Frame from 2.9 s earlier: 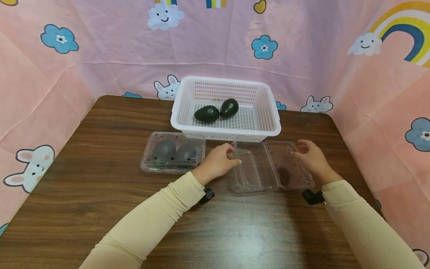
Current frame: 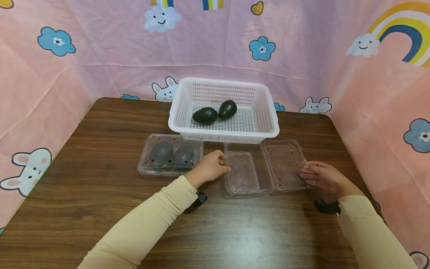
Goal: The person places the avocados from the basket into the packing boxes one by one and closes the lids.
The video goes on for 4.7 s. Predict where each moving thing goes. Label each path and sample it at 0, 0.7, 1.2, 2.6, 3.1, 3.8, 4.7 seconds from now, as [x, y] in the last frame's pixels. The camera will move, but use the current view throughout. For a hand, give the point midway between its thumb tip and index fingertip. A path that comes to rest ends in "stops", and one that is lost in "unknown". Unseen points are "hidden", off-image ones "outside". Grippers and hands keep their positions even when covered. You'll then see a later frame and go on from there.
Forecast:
left hand: [221, 163] [220, 164] [221, 164] [221, 164] [222, 163] [219, 154] [202, 130]
right hand: [294, 166] [299, 163] [306, 159] [307, 155] stops

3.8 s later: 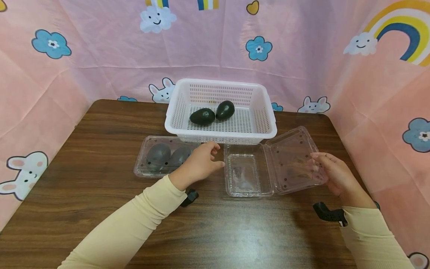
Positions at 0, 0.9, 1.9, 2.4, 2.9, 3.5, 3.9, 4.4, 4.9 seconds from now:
left hand: [216, 156] [198, 132] [187, 107] [186, 102] [188, 101] [191, 100] [193, 98] [196, 97] [198, 97]

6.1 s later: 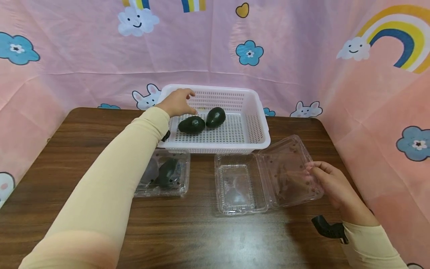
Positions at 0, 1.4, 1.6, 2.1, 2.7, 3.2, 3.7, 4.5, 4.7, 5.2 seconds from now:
dark green avocado: [192, 126] [192, 126] [192, 126] [192, 126] [192, 125] [192, 125] [192, 124] [192, 118] [193, 115] [199, 106]
left hand: [189, 104] [191, 114] [191, 114] [190, 118] [190, 122] [190, 123] [190, 123] [189, 117] [189, 114] [195, 104]

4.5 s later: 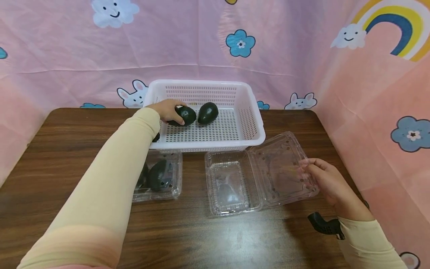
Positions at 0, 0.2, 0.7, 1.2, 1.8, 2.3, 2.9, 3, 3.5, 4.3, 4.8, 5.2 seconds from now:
dark green avocado: [182, 116] [183, 112] [188, 103] [192, 99] [195, 100] [196, 111] [201, 121] [202, 122] [208, 129] [220, 147] [226, 156] [230, 164]
left hand: [178, 114] [179, 111] [185, 101] [188, 97] [189, 100] [191, 112] [195, 122] [196, 123] [203, 129] [215, 147] [220, 157] [224, 164]

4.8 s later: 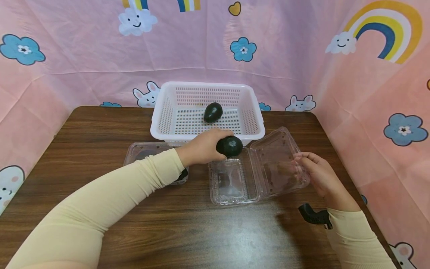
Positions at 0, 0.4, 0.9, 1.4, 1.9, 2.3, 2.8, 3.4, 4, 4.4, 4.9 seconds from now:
dark green avocado: [228, 146] [231, 154] [233, 159] [233, 158] [233, 162] [233, 163] [233, 165] stops
left hand: [223, 147] [227, 154] [228, 158] [227, 159] [227, 160] [228, 163] stops

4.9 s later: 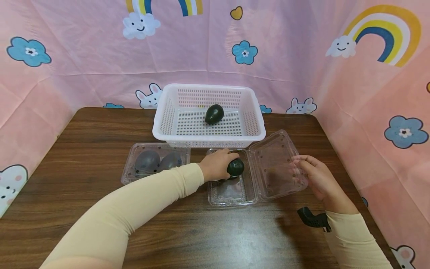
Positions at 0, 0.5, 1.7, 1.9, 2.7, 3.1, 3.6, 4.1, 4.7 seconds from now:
left hand: [228, 166] [228, 163] [228, 156] [227, 154] [222, 142] [217, 132] [209, 122] [205, 113] [203, 107]

